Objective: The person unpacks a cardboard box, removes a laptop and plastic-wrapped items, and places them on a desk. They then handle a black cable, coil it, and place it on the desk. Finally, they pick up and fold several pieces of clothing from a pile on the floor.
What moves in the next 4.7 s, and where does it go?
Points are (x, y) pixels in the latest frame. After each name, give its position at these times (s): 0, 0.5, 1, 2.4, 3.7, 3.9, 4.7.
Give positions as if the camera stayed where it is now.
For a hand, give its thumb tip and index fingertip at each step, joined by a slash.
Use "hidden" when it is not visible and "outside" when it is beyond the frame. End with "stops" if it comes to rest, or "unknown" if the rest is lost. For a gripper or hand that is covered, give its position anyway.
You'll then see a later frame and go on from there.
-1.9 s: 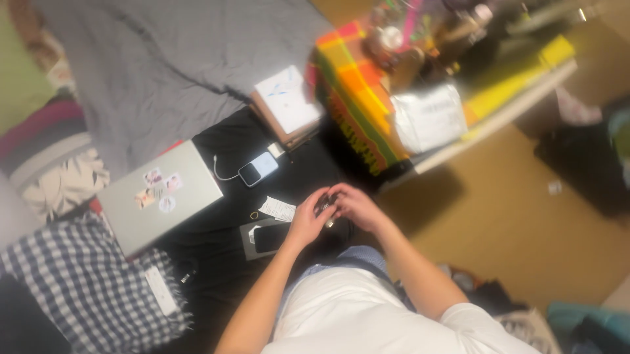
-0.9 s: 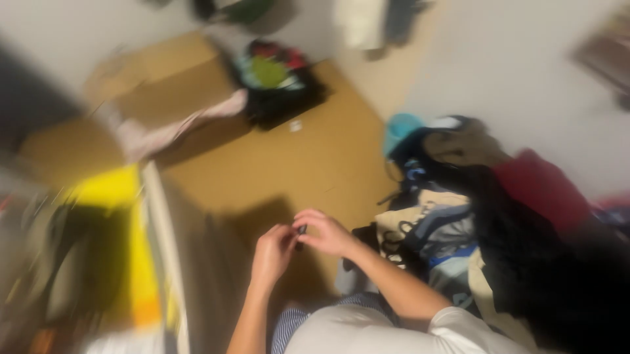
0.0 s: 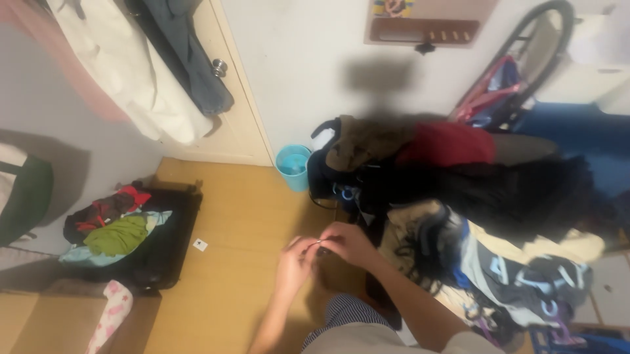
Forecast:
bunch of keys: (321, 247) (379, 142) (439, 75) hidden hidden hidden hidden
lime green shorts: (117, 236) (117, 236) (117, 236) (117, 236) (117, 236) (117, 236) (167, 285)
left hand: (317, 245)/(320, 244) (321, 185)/(323, 182) (318, 184)/(320, 185) (236, 270)/(238, 268) (173, 289)/(165, 291) (183, 306)/(177, 305) (173, 327)/(169, 327)
right hand: (322, 242)/(322, 243) (383, 135)/(380, 132) (452, 70)/(450, 64) (254, 217)/(251, 216) (179, 256)/(177, 252) (175, 269)/(170, 265) (164, 277)/(162, 280)

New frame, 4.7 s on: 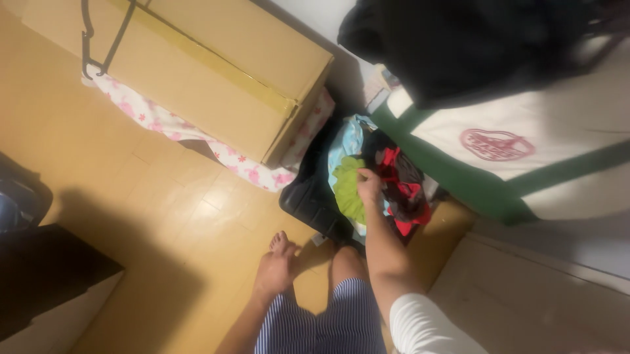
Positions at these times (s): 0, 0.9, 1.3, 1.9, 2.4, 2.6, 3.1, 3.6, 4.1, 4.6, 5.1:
lime green shorts: (349, 187) (290, 249) (297, 229) (258, 265) outside hidden hidden hidden hidden hidden outside
brown shorts with red waistband: (404, 189) (391, 187) (394, 175) (274, 232) (131, 166) (132, 154) outside stops
black garment: hidden hidden hidden hidden (85, 345) (132, 315) hidden hidden hidden hidden hidden
left hand: (300, 262)/(300, 249) (267, 261)/(259, 240) (277, 279)/(284, 258) (262, 265)/(258, 234) (182, 318)/(156, 292) outside/(134, 333) outside outside outside outside/(16, 349) (135, 263)/(76, 220)
right hand: (360, 177)/(356, 171) (380, 196)/(414, 180) (385, 169)/(403, 151) (292, 248)/(293, 219) (224, 158)/(210, 111) (209, 171)/(197, 108) (138, 337)/(101, 319) outside (111, 239)/(102, 203) outside (222, 202)/(246, 134)

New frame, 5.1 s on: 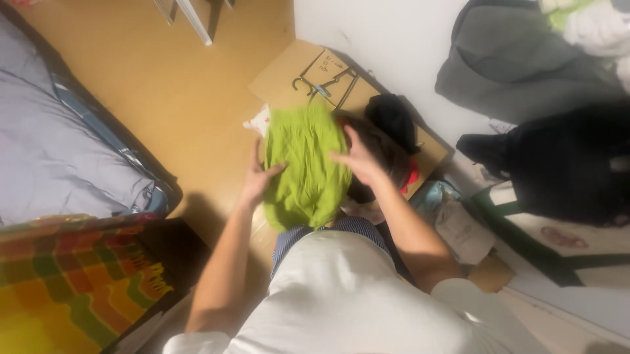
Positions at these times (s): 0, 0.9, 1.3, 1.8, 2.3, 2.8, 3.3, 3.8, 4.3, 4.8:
lime green shorts: (305, 165) (331, 102) stops
brown shorts with red waistband: (384, 157) (384, 157) (347, 179) (339, 131) (296, 81) (294, 116) (282, 101) (281, 64) (286, 65) (315, 111)
left hand: (288, 164)/(258, 137) (307, 165)/(307, 148) (326, 185)/(332, 161) (284, 118)/(295, 99) (188, 60)/(203, 45) (192, 74)/(218, 85) (219, 96)/(224, 92) (287, 92)/(281, 78) (264, 52)/(268, 40) (309, 162)/(312, 150)
right hand: (328, 156)/(349, 126) (342, 156)/(353, 131) (369, 177)/(363, 170) (397, 136)/(393, 117) (418, 63)/(400, 40) (386, 51)/(369, 70) (391, 91)/(375, 75) (301, 113)/(287, 96) (319, 48)/(328, 31) (344, 149)/(341, 142)

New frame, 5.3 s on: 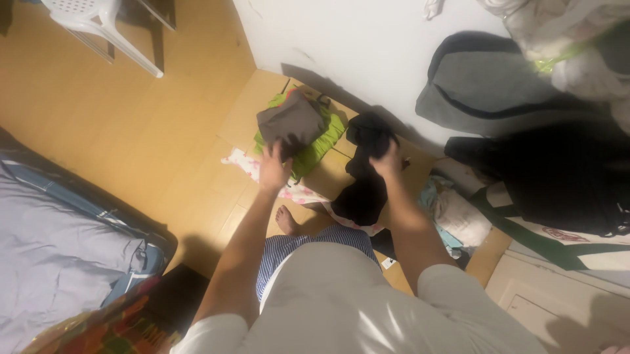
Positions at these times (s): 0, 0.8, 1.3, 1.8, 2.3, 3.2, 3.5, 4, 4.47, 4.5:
brown shorts with red waistband: (291, 122) (288, 136) stops
black garment: (367, 167) (369, 221) (300, 249) (210, 330) (189, 337) outside outside outside (205, 288) (195, 310)
left hand: (292, 161)/(281, 139) (332, 168)/(334, 160) (259, 157)/(257, 171) (257, 152)/(256, 133) (247, 164)/(241, 152) (262, 185)/(260, 183) (251, 190)/(272, 172) (234, 198)/(233, 197) (229, 173)/(239, 139) (230, 168)/(235, 120)
right hand: (369, 158)/(391, 137) (351, 145)/(359, 125) (441, 28)/(445, 3) (268, 134)/(254, 117) (255, 146)/(240, 126) (316, 200)/(328, 178) (334, 189)/(332, 184) (332, 174)/(311, 183) (294, 145)/(287, 151) (299, 169)/(290, 175)

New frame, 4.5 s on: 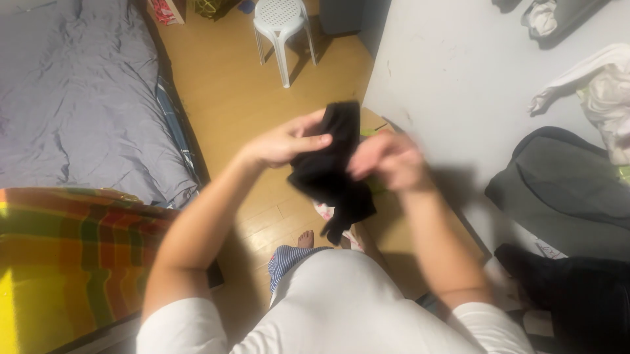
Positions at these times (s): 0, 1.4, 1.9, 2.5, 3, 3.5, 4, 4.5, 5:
black garment: (333, 167) (303, 209) (352, 149) (288, 208) (326, 170) (320, 170) (314, 134) (352, 148) (373, 159)
left hand: (333, 140)/(351, 113) (292, 196)/(294, 183) (269, 198)/(251, 199) (235, 170)/(272, 174) (276, 163)/(273, 170) (279, 165)/(276, 164) (313, 122)/(315, 120) (353, 119)/(340, 101) (376, 143)/(364, 122)
right hand: (383, 163)/(370, 167) (333, 215)/(330, 213) (481, 62)/(475, 73) (340, 177)/(351, 180) (348, 160)/(364, 128) (367, 149)/(367, 144) (315, 170)/(316, 166) (367, 151)/(373, 149) (393, 175)/(403, 194)

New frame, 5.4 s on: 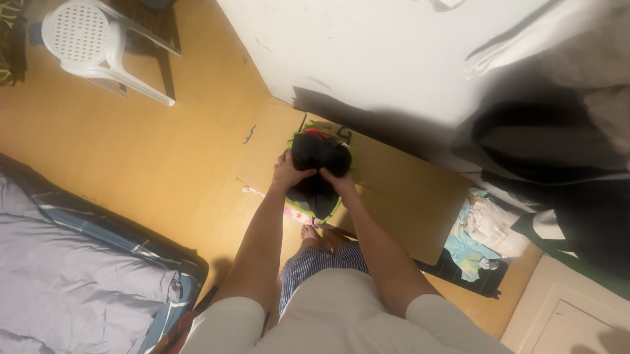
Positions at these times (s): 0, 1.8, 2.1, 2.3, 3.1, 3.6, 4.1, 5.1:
lime green shorts: (320, 202) outside outside outside hidden hidden outside outside
brown shorts with red waistband: (317, 135) outside outside outside outside outside outside outside
black garment: (320, 167) outside outside outside outside outside outside outside
right hand: (314, 168)/(336, 162) outside outside outside outside outside outside (53, 37)/(68, 36)

